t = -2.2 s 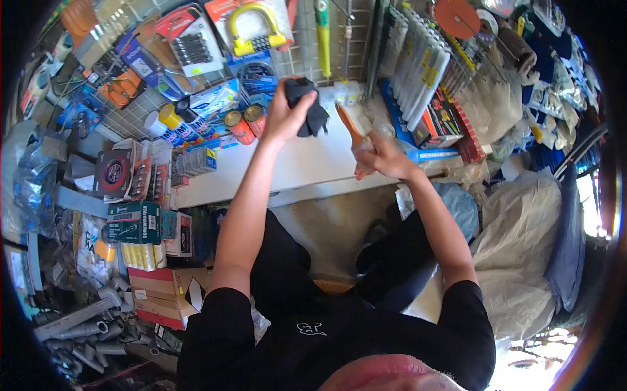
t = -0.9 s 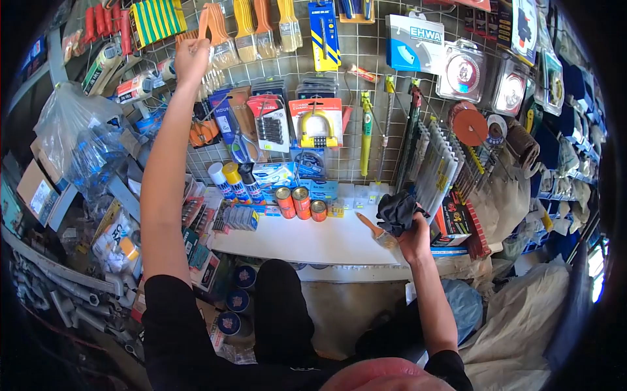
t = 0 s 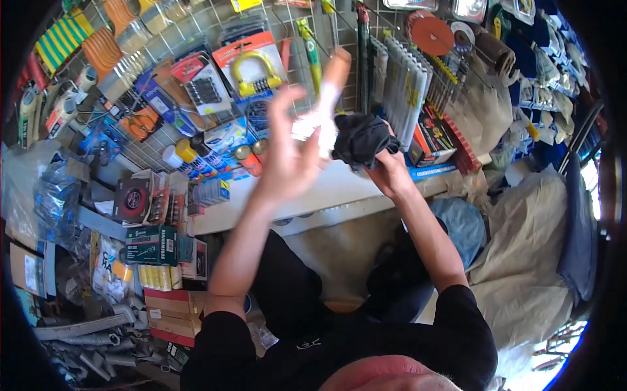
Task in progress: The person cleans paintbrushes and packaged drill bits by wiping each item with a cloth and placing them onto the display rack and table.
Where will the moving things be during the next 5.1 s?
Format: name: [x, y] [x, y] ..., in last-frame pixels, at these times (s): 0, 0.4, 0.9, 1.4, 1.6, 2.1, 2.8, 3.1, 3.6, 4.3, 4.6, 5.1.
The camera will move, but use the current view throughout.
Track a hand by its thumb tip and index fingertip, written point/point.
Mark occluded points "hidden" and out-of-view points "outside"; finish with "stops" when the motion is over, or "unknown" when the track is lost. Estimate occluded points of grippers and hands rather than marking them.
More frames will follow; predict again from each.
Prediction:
black cloth: [362, 139] [391, 138] [390, 142] [390, 137] [384, 140] [384, 140] [383, 136] [375, 153] [413, 131] [404, 140] [389, 141] [393, 145]
orange-handled paintbrush: [323, 103] [376, 172] [344, 163] stops
orange-handled paintbrush: hidden hidden hidden [121, 21] [125, 23] [103, 28] [75, 38] [371, 133] [382, 179] [353, 163] stops
orange-handled paintbrush: hidden hidden hidden hidden hidden hidden hidden [117, 27] [117, 27] [117, 27] [124, 19] [90, 44]
left hand: [316, 132]/[299, 94] [377, 183]/[364, 156] [351, 168]/[344, 164] [131, 45]/[120, 54] [123, 21]/[113, 30] [106, 25]/[101, 33] [69, 38]/[56, 39] [360, 160]/[364, 137] [375, 190]/[367, 173] [165, 61]/[155, 59] [125, 15]/[105, 28] [98, 36]/[92, 43]
right hand: [377, 148]/[370, 120] [387, 124]/[386, 123] [395, 127]/[389, 126] [407, 123]/[392, 118] [397, 126]/[386, 119] [403, 125]/[385, 121] [404, 127]/[383, 115] [369, 151]/[358, 132] [412, 117]/[408, 117] [424, 123]/[406, 120] [408, 123]/[391, 119] [411, 127]/[393, 123]

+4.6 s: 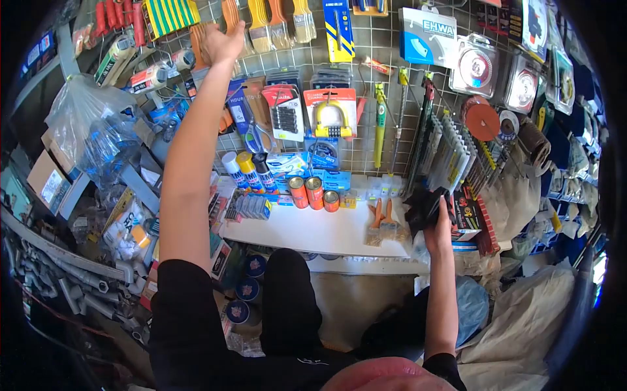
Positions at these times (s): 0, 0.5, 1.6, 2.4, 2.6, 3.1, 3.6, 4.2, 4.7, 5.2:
black cloth: [424, 209] [426, 213] [429, 214] [442, 212] [431, 209] [428, 211] [425, 212] [418, 208] [415, 217] [457, 222]
orange-handled paintbrush: [233, 25] [201, 33] [409, 234] [376, 222] [376, 222] [376, 222] [376, 222] [376, 222] hidden hidden
orange-handled paintbrush: hidden hidden hidden [239, 29] [234, 25] [217, 25] [212, 25] [263, 76] [413, 209] [385, 229]
left hand: [237, 23]/[215, 24] [211, 31]/[202, 33] [410, 235]/[401, 227] [299, 114]/[296, 109] [244, 29]/[226, 28] [222, 21]/[213, 23] [223, 20]/[214, 21] [246, 56]/[249, 64] [407, 228]/[403, 214] [379, 241]/[376, 237]
right hand: [444, 197]/[431, 191] [445, 200]/[432, 194] [428, 198]/[425, 197] [460, 201]/[451, 193] [449, 198]/[440, 191] [445, 200]/[437, 193] [441, 201]/[433, 193] [438, 201]/[424, 186] [417, 206]/[414, 204] [473, 203]/[468, 199]

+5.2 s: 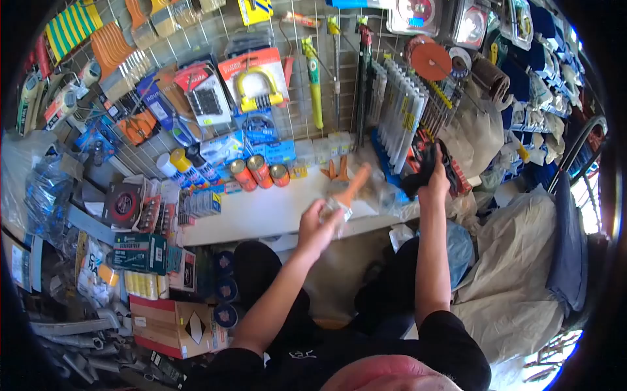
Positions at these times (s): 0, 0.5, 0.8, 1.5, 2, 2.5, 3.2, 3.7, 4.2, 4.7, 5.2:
black cloth: [423, 170] [377, 173] [375, 171] [391, 171] [398, 169] [396, 170] [367, 198] [380, 186] [393, 176] [395, 177] [297, 184]
orange-handled paintbrush: [346, 195] [334, 182] hidden hidden hidden hidden hidden hidden hidden hidden hidden
orange-handled paintbrush: [139, 20] [139, 20] [137, 16] [132, 18] [95, 28] [82, 31] [381, 164] [372, 158] [373, 198] [337, 186] hidden
left hand: [342, 209]/[338, 205] [281, 170]/[277, 161] [139, 20]/[126, 22] [136, 13]/[124, 23] [104, 20]/[93, 35] [87, 29]/[86, 32] [378, 173]/[375, 145] [369, 177]/[357, 153] [373, 201]/[363, 186] [332, 189]/[321, 183] [289, 191]/[300, 181]
right hand: [436, 147]/[429, 144] [388, 160]/[385, 153] [414, 151]/[393, 138] [425, 154]/[406, 138] [432, 154]/[412, 137] [428, 155]/[409, 137] [398, 161]/[374, 151] [395, 159]/[380, 147] [386, 157]/[383, 161] [384, 162]/[385, 157] [265, 168]/[276, 122]

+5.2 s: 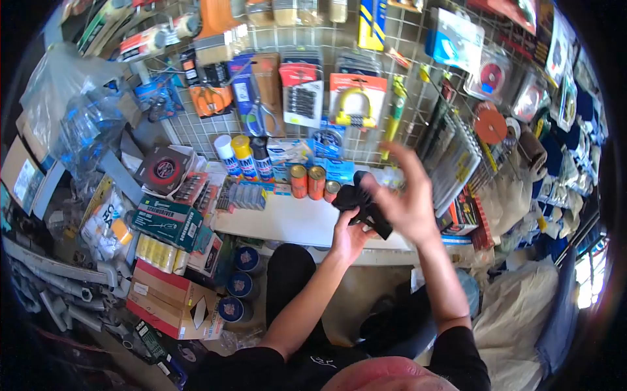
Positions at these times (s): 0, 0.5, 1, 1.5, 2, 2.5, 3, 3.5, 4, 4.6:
black cloth: [361, 203] [330, 211] [339, 225] [337, 220] [326, 202] [365, 207] [374, 217] [341, 197] [374, 220] [374, 220]
orange-handled paintbrush: [259, 10] outside outside outside [355, 188] [367, 211] [369, 231] [410, 226] [397, 211] outside
left hand: [354, 208]/[362, 201] [336, 214]/[330, 205] [346, 234]/[349, 214] [342, 229]/[344, 208] [313, 200]/[326, 190] [350, 203]/[362, 197] [378, 215]/[364, 204] [347, 193]/[335, 189] [403, 235]/[394, 215] [215, 7]/outside
right hand: [368, 181]/[386, 146] [237, 5]/outside outside outside [356, 186]/[360, 172] [376, 232]/[380, 212] [381, 241]/[398, 207] [417, 243]/[420, 219] [396, 239]/[406, 217] [385, 227]/[393, 192]

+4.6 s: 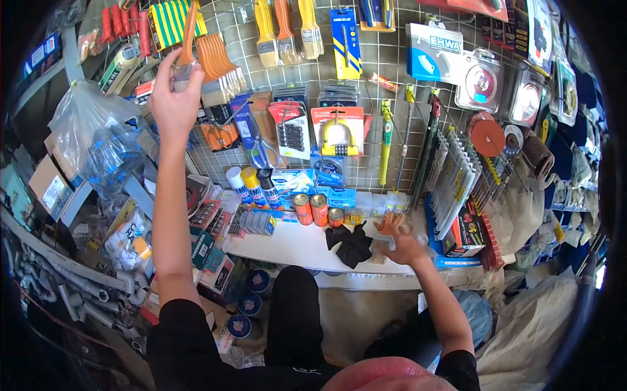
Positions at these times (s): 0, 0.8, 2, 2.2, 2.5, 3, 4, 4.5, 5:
orange-handled paintbrush: [186, 55] [182, 43] hidden hidden hidden hidden hidden hidden hidden
bunch of orange-handled paintbrushes: [387, 237] [388, 235] [381, 243] [377, 251] [402, 247] [395, 247] [387, 251] [398, 245] [408, 250]
orange-handled paintbrush: hidden hidden hidden [368, 236] [299, 203] [209, 53] [216, 52] [216, 52] hidden
orange-handled paintbrush: hidden hidden hidden hidden hidden hidden [379, 236] [370, 223] [212, 52]
left hand: [196, 68]/[178, 51] [192, 52]/[176, 44] [367, 234]/[369, 228] [369, 231]/[371, 228] [283, 172]/[280, 160] [202, 15]/[190, 10] [388, 235]/[389, 230] [362, 206]/[365, 199] [189, 24]/[188, 18]
right hand: [383, 252]/[391, 216] [387, 221]/[401, 218] [371, 241]/[386, 215] [366, 247]/[384, 227] [392, 241]/[416, 215] [388, 240]/[407, 219] [378, 248]/[397, 229] [389, 239]/[408, 223] [422, 228]/[418, 228]

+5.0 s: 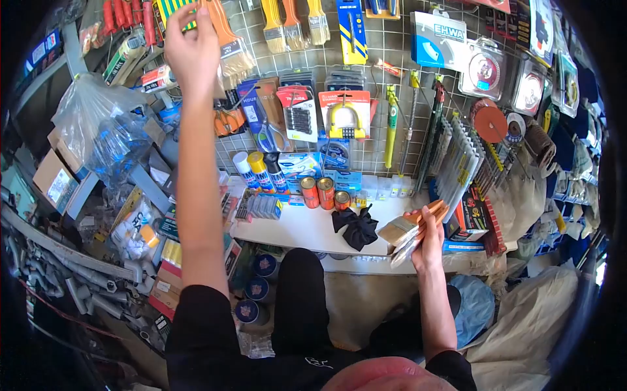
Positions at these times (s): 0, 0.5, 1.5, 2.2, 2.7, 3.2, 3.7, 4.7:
bunch of orange-handled paintbrushes: [413, 231] [411, 233] [417, 232] [400, 240] [409, 235] [399, 226] [397, 237] [394, 236]
orange-handled paintbrush: [223, 37] [222, 39] [241, 31] hidden hidden hidden hidden hidden
orange-handled paintbrush: hidden hidden [325, 161] [217, 38] hidden hidden hidden hidden
orange-handled paintbrush: hidden hidden hidden hidden hidden [379, 227] [207, 43] hidden
left hand: [200, 11]/[198, 5] [212, 5]/[202, 4] [323, 169]/[325, 148] [229, 37]/[212, 17] [402, 256]/[404, 231] [377, 238]/[373, 224] [204, 50]/[199, 41] [394, 253]/[390, 231]
right hand: [427, 209]/[424, 210] [412, 212]/[411, 214] [416, 212]/[423, 210] [399, 216]/[404, 221] [408, 214]/[410, 219] [396, 222]/[395, 212] [397, 223]/[397, 220] [395, 220]/[394, 225]

